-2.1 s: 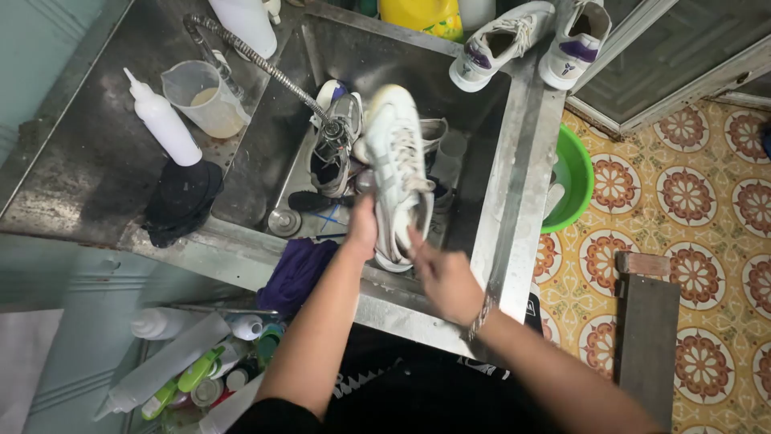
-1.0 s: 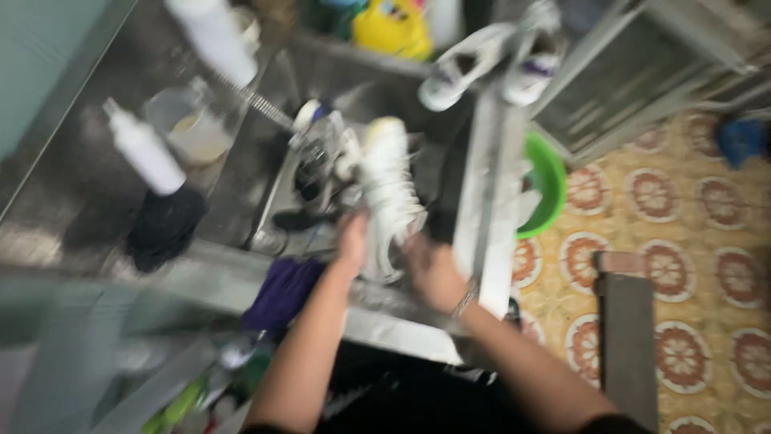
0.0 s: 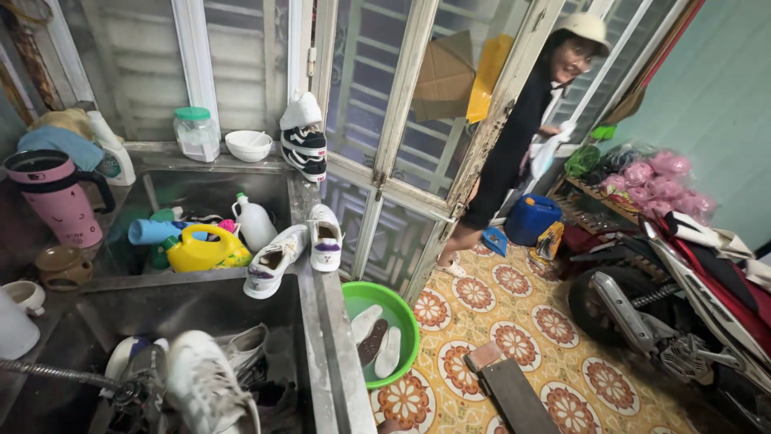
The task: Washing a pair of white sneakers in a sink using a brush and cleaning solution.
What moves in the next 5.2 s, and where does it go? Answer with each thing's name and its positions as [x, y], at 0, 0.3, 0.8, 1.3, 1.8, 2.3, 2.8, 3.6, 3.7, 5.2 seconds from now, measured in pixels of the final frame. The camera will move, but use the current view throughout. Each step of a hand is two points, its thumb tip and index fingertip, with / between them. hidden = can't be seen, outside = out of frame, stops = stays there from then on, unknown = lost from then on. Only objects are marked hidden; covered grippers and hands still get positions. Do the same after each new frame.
white sneaker with grey stripes: [210, 388] [280, 350] [281, 366] [260, 371] [281, 375] [291, 375] [260, 377] [285, 378] [274, 374] [235, 382]
white scrub brush with blue bristles: hidden [286, 393] [304, 388] [294, 425] [300, 420] [319, 402] outside [280, 429] outside [319, 380]
left hand: [278, 361]/[292, 352] [258, 381]/[281, 374] [255, 396]/[280, 382] [242, 399]/[271, 385] [261, 405]/[286, 389] [258, 408]/[285, 395] [244, 411]/[270, 394] [265, 400]/[294, 392] [257, 404]/[286, 393] [221, 406]/[250, 387]
right hand: [293, 424]/[297, 433] [295, 413]/[289, 401] [307, 399]/[309, 394] outside outside/[303, 408] [320, 411]/[324, 410] outside outside/[285, 422] outside [342, 399]/[337, 393]

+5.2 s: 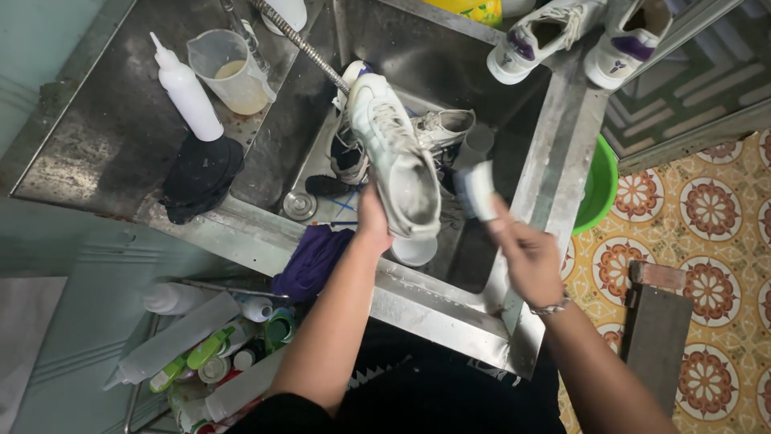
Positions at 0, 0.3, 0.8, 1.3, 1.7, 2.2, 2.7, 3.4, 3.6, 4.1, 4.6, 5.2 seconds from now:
white sneaker with grey stripes: [394, 157] [428, 179] [415, 174] [427, 185] [441, 190] [450, 168] [442, 164] [424, 158] [434, 173] [430, 167] [441, 169] [460, 179]
white scrub brush with blue bristles: [481, 199] [477, 204] [471, 212] [464, 221] [463, 215] [463, 207] [449, 211] hidden hidden hidden hidden hidden
left hand: [377, 171]/[403, 168] [408, 187]/[427, 189] [403, 185]/[420, 183] [412, 183]/[434, 188] [430, 197]/[450, 199] [397, 152]/[448, 150] [412, 143]/[449, 147] [393, 135]/[431, 137] [405, 142]/[429, 145] [395, 145]/[433, 144] [414, 151]/[444, 149] [432, 167]/[456, 167]
right hand: [496, 227]/[491, 219] [443, 258]/[437, 250] [438, 260]/[437, 257] [495, 245]/[486, 228] [461, 192]/[460, 188] [473, 223]/[471, 208] [443, 233]/[442, 211] [457, 212]/[452, 193] [449, 212]/[447, 212] [461, 226]/[454, 198] [454, 210]/[452, 209] [466, 211]/[462, 206]

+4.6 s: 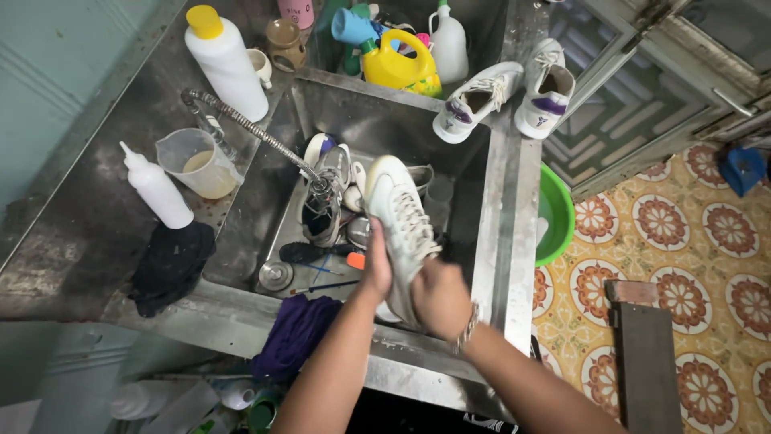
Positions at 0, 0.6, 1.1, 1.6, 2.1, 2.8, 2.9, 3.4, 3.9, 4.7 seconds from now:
white sneaker with grey stripes: [401, 231] [420, 239] [403, 228] [388, 215] [393, 220] [419, 245] [400, 225] [416, 246] [414, 242] [393, 233]
white scrub brush with blue bristles: hidden hidden hidden hidden [411, 266] hidden hidden hidden hidden [413, 286]
left hand: [372, 221]/[401, 211] [391, 233]/[415, 227] [365, 221]/[392, 210] [356, 213]/[389, 200] [367, 212]/[404, 203] [389, 225]/[410, 215] [375, 218]/[396, 209] [387, 225]/[407, 217] [372, 222]/[401, 214] [362, 218]/[398, 212]
right hand: [418, 272]/[417, 270] [431, 270]/[427, 265] [432, 274]/[429, 278] [423, 282]/[420, 266] [412, 282]/[412, 278] [438, 262]/[438, 266] [415, 295]/[413, 277] [436, 282]/[436, 286] [437, 273]/[439, 278] [426, 309]/[420, 289]

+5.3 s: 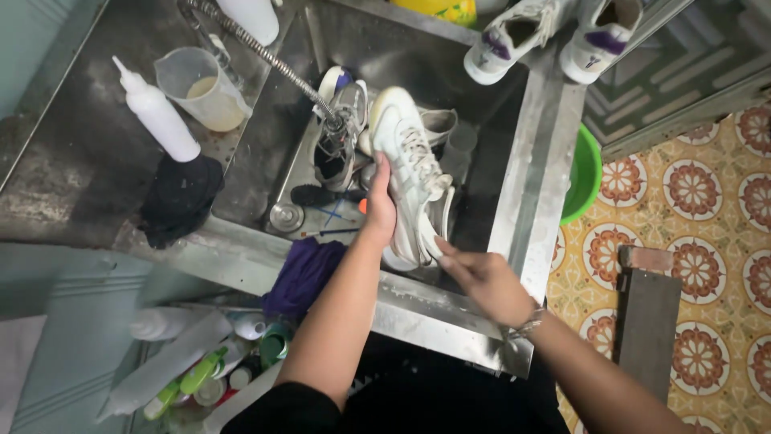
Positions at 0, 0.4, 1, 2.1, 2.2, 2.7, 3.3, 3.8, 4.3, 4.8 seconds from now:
white sneaker with grey stripes: [410, 175] [385, 191] [375, 200] [469, 311] [469, 309] [470, 319] [476, 321] [473, 325] [473, 315] [477, 319]
white scrub brush with blue bristles: [430, 241] [448, 242] hidden [441, 321] [434, 316] [450, 324] [448, 330] [447, 324] [433, 321] [463, 330]
left hand: [379, 161]/[411, 155] [341, 169]/[391, 156] [332, 191]/[394, 179] [412, 252]/[428, 263] [404, 333]/[432, 278] [421, 353]/[417, 297] [423, 351]/[422, 302] [428, 351]/[425, 304] [425, 346]/[421, 298] [429, 348]/[422, 297]
right hand: [444, 263]/[445, 267] [462, 267]/[459, 245] [422, 258]/[413, 256] [487, 333]/[449, 310] [479, 337]/[447, 311] [495, 344]/[458, 315] [499, 350]/[462, 318] [500, 352]/[454, 316] [488, 346]/[450, 313] [507, 352]/[464, 321]

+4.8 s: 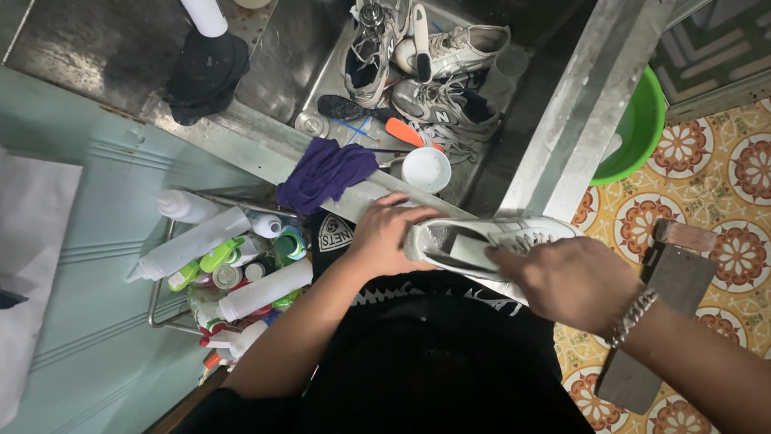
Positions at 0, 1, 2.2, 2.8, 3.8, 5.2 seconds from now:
white scrub brush with blue bristles: [475, 252] [444, 246] [462, 242] [467, 243] [468, 253] [463, 249]
right hand: [517, 278]/[478, 245] [492, 275]/[461, 243] [504, 264]/[468, 240] [513, 265]/[478, 241] [512, 273]/[475, 248] [491, 262]/[464, 246]

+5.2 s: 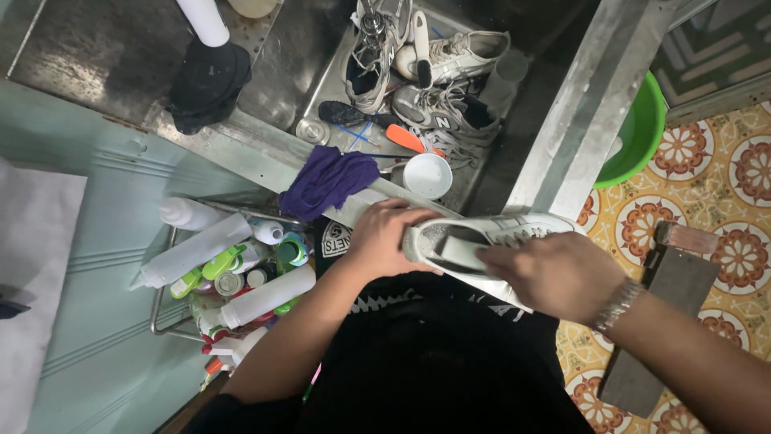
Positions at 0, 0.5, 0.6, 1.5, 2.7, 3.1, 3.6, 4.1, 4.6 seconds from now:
white sneaker with grey stripes: [492, 245] [490, 237] [485, 242] [449, 247] [430, 246] [428, 245] [454, 237] [492, 254] [504, 248]
white scrub brush with blue bristles: [466, 253] [430, 241] [445, 248] [461, 175] [405, 192] [408, 190] [460, 167] [484, 243] [462, 253]
left hand: [438, 270]/[435, 217] [433, 267]/[429, 214] [430, 270]/[430, 214] [395, 258]/[397, 217] [383, 253]/[387, 220] [382, 257]/[388, 218] [402, 254]/[398, 205] [442, 268]/[445, 211] [444, 273]/[450, 219]
right hand: [494, 267]/[467, 251] [478, 271]/[440, 239] [498, 272]/[464, 245] [481, 189]/[473, 170] [428, 205]/[426, 199] [429, 199]/[431, 193] [498, 167]/[487, 168] [547, 250]/[514, 239] [508, 285]/[480, 247]

